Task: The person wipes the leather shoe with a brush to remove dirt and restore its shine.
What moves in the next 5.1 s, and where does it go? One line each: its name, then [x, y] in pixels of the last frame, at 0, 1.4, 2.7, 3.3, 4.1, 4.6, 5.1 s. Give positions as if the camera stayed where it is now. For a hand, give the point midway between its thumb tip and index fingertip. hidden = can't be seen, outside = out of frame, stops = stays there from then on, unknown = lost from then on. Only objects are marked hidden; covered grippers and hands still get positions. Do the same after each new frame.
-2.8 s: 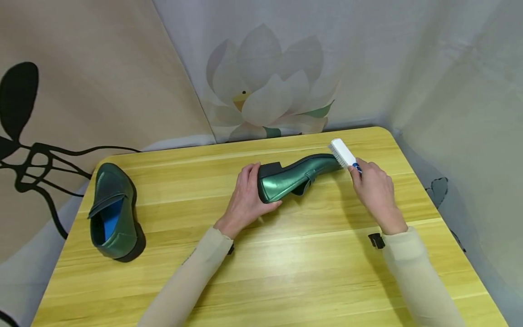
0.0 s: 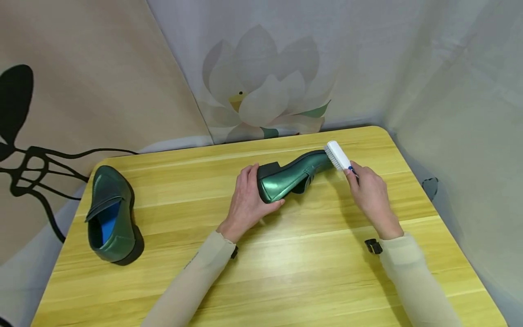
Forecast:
white brush with blue handle: [341, 159] [284, 180] [311, 166] [324, 157] [340, 155] stops
right hand: [343, 167] [292, 184] [316, 171] [326, 164] [339, 162] stops

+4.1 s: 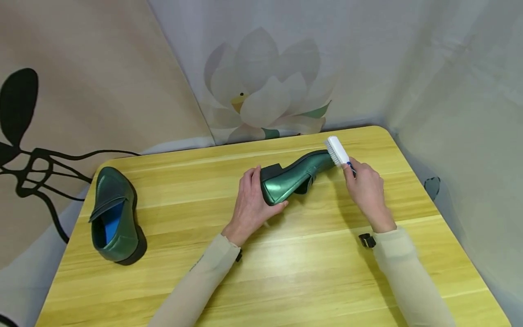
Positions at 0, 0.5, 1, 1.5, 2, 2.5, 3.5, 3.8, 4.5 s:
green leather loafer: [299, 176] [298, 176] [297, 176] [295, 174] [295, 172] [293, 171] [294, 169] [291, 167] [279, 162]
white brush with blue handle: [341, 154] [341, 154] [343, 155] [336, 154] [344, 152] [324, 157] [359, 154] [354, 150] [349, 154]
left hand: [269, 184] [268, 184] [268, 184] [264, 183] [263, 182] [260, 181] [259, 179] [261, 176] [252, 169]
right hand: [341, 162] [341, 161] [344, 162] [339, 161] [344, 160] [328, 163] [358, 162] [356, 159] [351, 162]

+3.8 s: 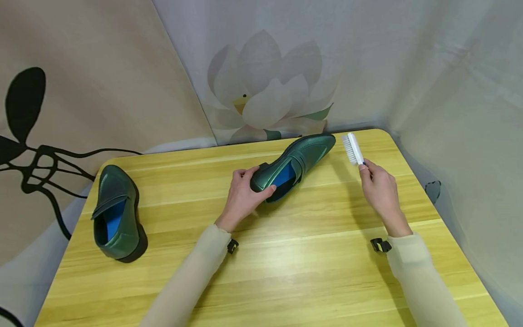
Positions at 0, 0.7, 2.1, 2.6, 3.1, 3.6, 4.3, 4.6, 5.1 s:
green leather loafer: [292, 168] [278, 164] [278, 162] [273, 162] [232, 170] [186, 179] [170, 183] [168, 184] [163, 187]
white brush with blue handle: [355, 153] [350, 156] [337, 160] [335, 158] [337, 156] [336, 157] [333, 159] stops
left hand: [261, 176] [253, 169] [274, 162] [266, 160] [228, 171] [184, 180] [168, 180] [168, 179] [144, 172]
right hand: [357, 161] [352, 165] [338, 169] stops

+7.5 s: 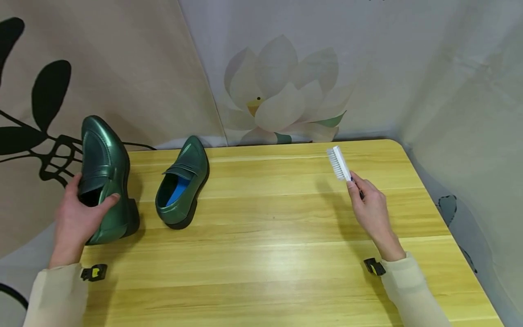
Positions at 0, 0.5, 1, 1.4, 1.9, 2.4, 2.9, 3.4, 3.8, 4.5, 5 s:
green leather loafer: [105, 180] [104, 161] [172, 152] [235, 164] [276, 181] [290, 193] [295, 193] [291, 192] [290, 190] [304, 190] [305, 188]
white brush with blue handle: [342, 168] [345, 168] [344, 167] [345, 169] [344, 171] [334, 177] [336, 180] [335, 178] [334, 176] [341, 174] [327, 179]
left hand: [91, 184] [91, 169] [160, 156] [225, 163] [267, 176] [285, 183] [290, 186] [277, 184] [258, 192] [272, 184] [267, 181]
right hand: [344, 177] [346, 177] [347, 177] [348, 178] [346, 180] [339, 185] [340, 187] [338, 185] [337, 183] [345, 182] [330, 186]

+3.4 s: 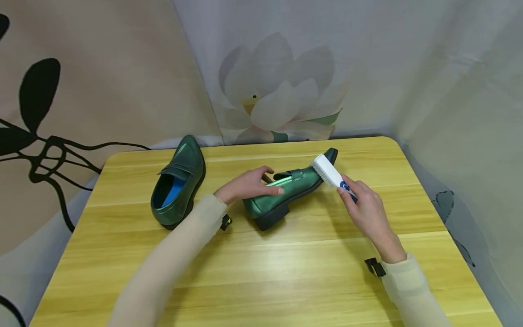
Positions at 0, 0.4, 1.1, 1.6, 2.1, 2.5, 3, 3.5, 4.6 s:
green leather loafer: [288, 190] [287, 188] [302, 188] [303, 186] [303, 184] [304, 185] [304, 184] [304, 183] [298, 183]
white brush with blue handle: [332, 175] [331, 173] [339, 172] [324, 176] [282, 203] [286, 191] [281, 190] [293, 184] [283, 208]
left hand: [274, 182] [255, 191] [269, 182] [264, 180] [260, 179] [260, 178] [260, 180] [263, 179] [258, 177]
right hand: [336, 182] [335, 180] [342, 179] [327, 184] [290, 205] [290, 197] [286, 193] [297, 192] [290, 215]

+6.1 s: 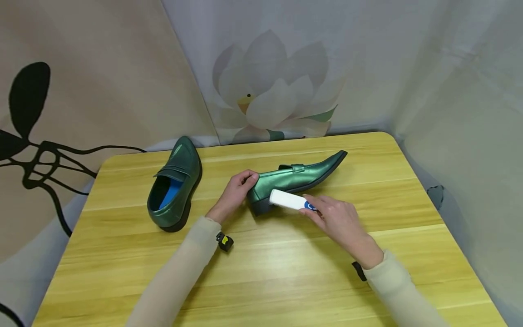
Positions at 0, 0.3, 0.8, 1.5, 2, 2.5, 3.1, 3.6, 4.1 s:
white brush with blue handle: [293, 202] [321, 195] [292, 194] [316, 177] [314, 178] [303, 187] [309, 182] [313, 189] [318, 186]
right hand: [299, 206] [325, 200] [296, 200] [317, 187] [316, 187] [308, 194] [311, 190] [316, 196] [322, 195]

